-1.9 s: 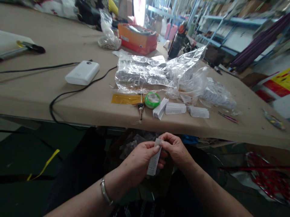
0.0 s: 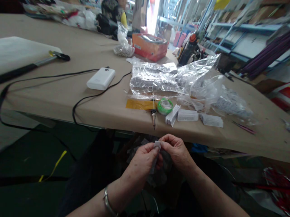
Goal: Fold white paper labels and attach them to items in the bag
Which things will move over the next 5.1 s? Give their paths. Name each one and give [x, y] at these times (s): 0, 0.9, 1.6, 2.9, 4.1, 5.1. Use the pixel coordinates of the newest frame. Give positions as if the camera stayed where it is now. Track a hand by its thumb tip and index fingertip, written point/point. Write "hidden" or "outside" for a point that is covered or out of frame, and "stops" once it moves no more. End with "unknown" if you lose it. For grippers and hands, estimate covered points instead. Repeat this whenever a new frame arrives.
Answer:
white paper label strips: [155, 156] [154, 134] [154, 132] hidden hidden hidden
white paper label strips: hidden hidden hidden [175, 123] [174, 149] [169, 154]
left hand: [163, 146]/[164, 153] [153, 133]/[155, 135] [153, 131]/[155, 134] [165, 146]/[165, 150] [179, 143]/[180, 142] [174, 145]/[174, 146]
right hand: [160, 143]/[161, 146] [157, 132]/[156, 135] [157, 131]/[156, 133] [178, 130]/[174, 129] [182, 151]/[178, 152] [213, 137]/[210, 133]

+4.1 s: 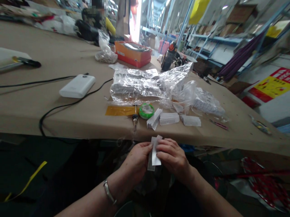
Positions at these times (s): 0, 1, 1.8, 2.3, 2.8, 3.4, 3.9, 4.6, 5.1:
white paper label strips: [154, 153] [151, 159] [148, 158] [147, 161] [150, 169] [146, 170] [145, 171] [145, 172] [144, 173]
left hand: [159, 146]/[161, 146] [156, 149]/[156, 150] [153, 151]/[153, 150] [152, 151]/[154, 151] [156, 157]/[159, 161] [154, 160]/[156, 164] stops
right hand: [162, 155]/[158, 155] [192, 137]/[189, 133] [152, 167]/[149, 169] [153, 170]/[148, 166] [152, 153]/[155, 155] [153, 157]/[149, 148] [152, 158]/[148, 150] [150, 159]/[146, 149] [148, 162]/[143, 158]

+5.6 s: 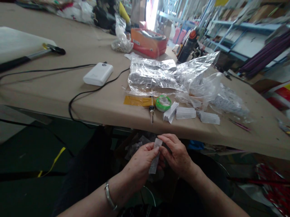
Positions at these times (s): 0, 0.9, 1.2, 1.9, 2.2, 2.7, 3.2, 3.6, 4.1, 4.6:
white paper label strips: [155, 157] [152, 146] [151, 137] [152, 130] [151, 129] [152, 133] hidden hidden hidden hidden
white paper label strips: hidden hidden hidden hidden hidden hidden [172, 120] [168, 141] [164, 149] [166, 149]
left hand: [163, 147]/[164, 151] [158, 141]/[159, 150] [157, 137]/[158, 142] [151, 128]/[153, 130] [150, 128]/[153, 130] [151, 133]/[152, 134] [157, 139]/[158, 140] [175, 135]/[173, 138] [171, 138]/[171, 139] [171, 140]/[172, 139]
right hand: [161, 147]/[157, 137] [156, 138]/[158, 140] [155, 133]/[156, 136] [154, 128]/[154, 130] [154, 128]/[154, 130] [160, 131]/[159, 129] [175, 128]/[170, 127] [177, 148]/[171, 143] [186, 129]/[182, 123] [169, 155]/[164, 154]

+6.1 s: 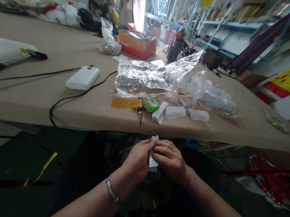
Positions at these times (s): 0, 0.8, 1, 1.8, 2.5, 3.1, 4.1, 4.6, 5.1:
white paper label strips: [153, 154] [151, 154] [153, 157] [153, 165] [148, 160] [142, 157] [140, 133] [140, 130] [140, 136]
left hand: [159, 143]/[160, 142] [158, 142]/[159, 142] [159, 143]/[162, 145] [162, 154]/[164, 162] [158, 151]/[160, 154] [151, 146]/[153, 151] [139, 131]/[141, 134] [138, 129]/[141, 132] [138, 136]/[141, 137]
right hand: [158, 158]/[152, 158] [155, 162]/[152, 155] [161, 144]/[161, 140] [162, 161]/[150, 150] [154, 153]/[150, 139] [148, 142]/[150, 144] [142, 131]/[142, 134] [142, 129]/[142, 132] [151, 134]/[152, 134]

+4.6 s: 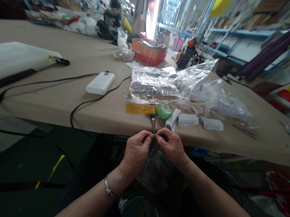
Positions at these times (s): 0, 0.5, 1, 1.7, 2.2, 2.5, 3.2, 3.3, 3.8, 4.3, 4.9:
white paper label strips: [154, 137] [154, 143] hidden hidden hidden hidden hidden hidden hidden hidden hidden
white paper label strips: hidden hidden [175, 127] [167, 160] [169, 161] [168, 162] [167, 159] [166, 159] [167, 161] [168, 162] [168, 165]
left hand: [153, 136]/[155, 139] [153, 144]/[155, 144] [161, 148]/[162, 151] [172, 148]/[173, 147] [174, 150]/[175, 150] [174, 152]/[175, 152] [170, 149]/[171, 150] [170, 148]/[171, 149] [170, 150]/[170, 149] [172, 152]/[172, 151] [172, 153]/[173, 153]
right hand: [157, 137]/[156, 140] [166, 142]/[166, 142] [178, 137]/[174, 135] [182, 135]/[184, 124] [184, 136]/[183, 128] [188, 134]/[186, 134] [171, 169]/[165, 169] [171, 170]/[164, 169] [203, 137]/[211, 125] [210, 139]/[208, 136] [206, 147]/[202, 145]

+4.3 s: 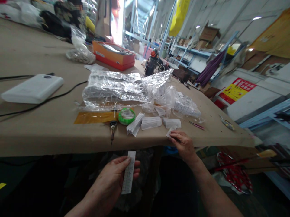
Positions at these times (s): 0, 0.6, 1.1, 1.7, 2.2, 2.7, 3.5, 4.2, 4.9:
white paper label strips: [129, 172] [128, 176] [121, 176] [121, 179] [124, 187] [120, 190] [119, 193] [111, 190] [109, 163]
left hand: [134, 160]/[134, 159] [133, 162]/[135, 161] [126, 164]/[125, 162] [128, 164]/[127, 164] [132, 169]/[135, 171] [130, 174]/[131, 182] [131, 176]/[131, 188] [123, 172]/[125, 180] [114, 164]/[117, 166]
right hand: [170, 138]/[169, 136] [164, 148]/[161, 146] [127, 186]/[121, 189] [126, 191]/[120, 186] [128, 164]/[132, 168] [126, 168]/[129, 170] [122, 183]/[117, 171] [122, 172]/[120, 159] [113, 158]/[114, 161]

